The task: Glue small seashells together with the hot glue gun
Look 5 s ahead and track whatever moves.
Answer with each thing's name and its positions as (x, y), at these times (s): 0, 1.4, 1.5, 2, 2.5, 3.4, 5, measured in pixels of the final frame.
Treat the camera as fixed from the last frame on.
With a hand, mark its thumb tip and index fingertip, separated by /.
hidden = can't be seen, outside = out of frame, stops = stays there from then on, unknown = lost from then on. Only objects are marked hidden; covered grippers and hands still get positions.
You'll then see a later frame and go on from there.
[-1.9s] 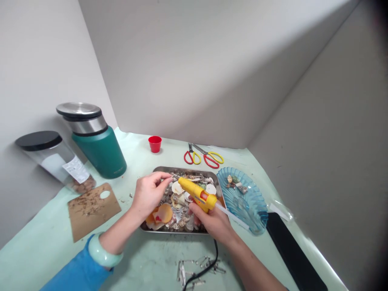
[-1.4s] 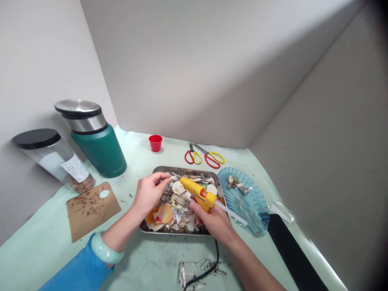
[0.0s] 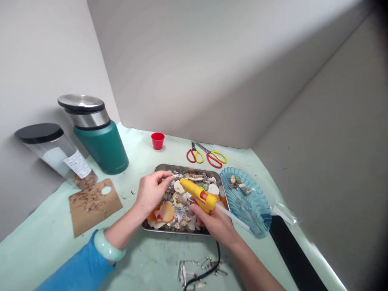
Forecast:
right hand: (192, 205)/(192, 211) (193, 204)/(193, 211) (193, 204)/(193, 211) (193, 204)/(194, 210) (195, 200)/(195, 203) (192, 205)/(194, 209) (193, 205)/(198, 210)

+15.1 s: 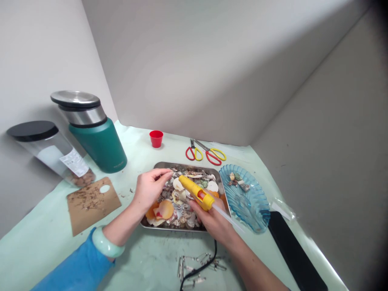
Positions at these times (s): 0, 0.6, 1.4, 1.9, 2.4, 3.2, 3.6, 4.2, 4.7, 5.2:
yellow hot glue gun: (198, 192) (198, 192) (200, 204) (190, 214) stops
small metal hair clip: (175, 172) (175, 172) (177, 172) (186, 178) (189, 182) (186, 182) (174, 173) (173, 172) (179, 176) (181, 176)
left hand: (171, 174)/(173, 173) (172, 174)/(173, 173) (174, 174)/(175, 175) (184, 179)/(184, 180) (188, 182)/(187, 185) (186, 182)/(182, 190) (174, 175)/(172, 177) (171, 175)/(170, 176) (179, 178)/(178, 178) (182, 178)/(181, 179)
right hand: (192, 202)/(197, 207) (192, 202)/(197, 205) (209, 212)/(204, 200) (202, 201)/(202, 192) (195, 188)/(194, 186) (212, 184)/(209, 187) (230, 201)/(223, 197) (239, 210)/(241, 212) (207, 188)/(207, 191) (207, 182)/(201, 174)

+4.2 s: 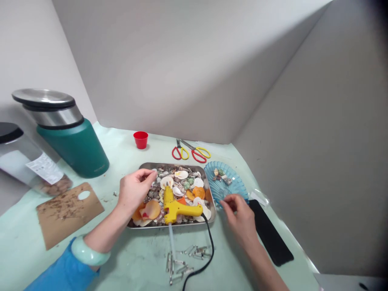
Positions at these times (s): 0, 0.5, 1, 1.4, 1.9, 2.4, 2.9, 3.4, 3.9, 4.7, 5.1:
small metal hair clip: (158, 172) (164, 175) (166, 175) (171, 176) (173, 180) (179, 185) (179, 187) (176, 185) (176, 184) (175, 182) (175, 185)
small pale green seashell: (186, 184) (186, 184) (186, 176) (180, 178) (178, 178) (187, 179) (182, 188) (178, 187) stops
left hand: (156, 174)/(156, 176) (164, 176)/(163, 177) (166, 177)/(166, 178) (167, 179)/(169, 177) (166, 187)/(172, 182) (173, 186)/(175, 188) (179, 189)/(177, 194) (176, 183)/(173, 191) (175, 183)/(174, 188) (174, 179)/(174, 181) (177, 185)/(174, 182)
right hand: (221, 201)/(223, 203) (192, 185)/(192, 187) (191, 178)/(185, 172) (187, 179)/(183, 174) (185, 177)/(182, 177) (192, 173)/(188, 185) (184, 178)/(180, 188) (182, 181)/(179, 196) (180, 182)/(174, 190) (184, 181)/(175, 181) (182, 182)/(172, 181)

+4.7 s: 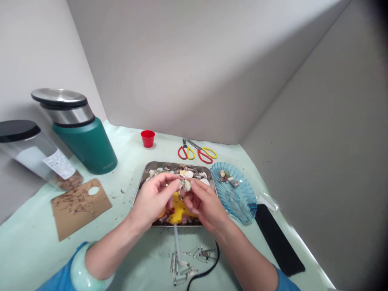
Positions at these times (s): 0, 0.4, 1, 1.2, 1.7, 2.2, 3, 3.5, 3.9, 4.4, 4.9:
small metal hair clip: (182, 182) (182, 185) (183, 186) (183, 184) (182, 185) (184, 191) (185, 188) (185, 185) stops
small pale green seashell: (186, 186) (185, 187) (186, 189) (185, 187) (186, 188) (186, 191) (184, 190) (181, 187) (182, 188) (181, 185) (176, 183)
left hand: (181, 180)/(181, 182) (184, 186)/(181, 182) (183, 188)/(182, 186) (183, 185)/(182, 183) (180, 187)/(188, 182) (179, 193)/(186, 190) (183, 192)/(184, 184) (184, 192)/(190, 184) (182, 193)/(188, 180) (183, 189)/(187, 174) (181, 188)/(181, 180)
right hand: (192, 182)/(182, 181) (189, 183)/(179, 181) (190, 185)/(178, 183) (189, 185)/(179, 183) (192, 182)/(184, 182) (190, 182)/(183, 183) (192, 182)/(185, 177) (193, 185)/(189, 173) (193, 188)/(185, 183) (193, 187)/(189, 187) (191, 183)/(189, 192)

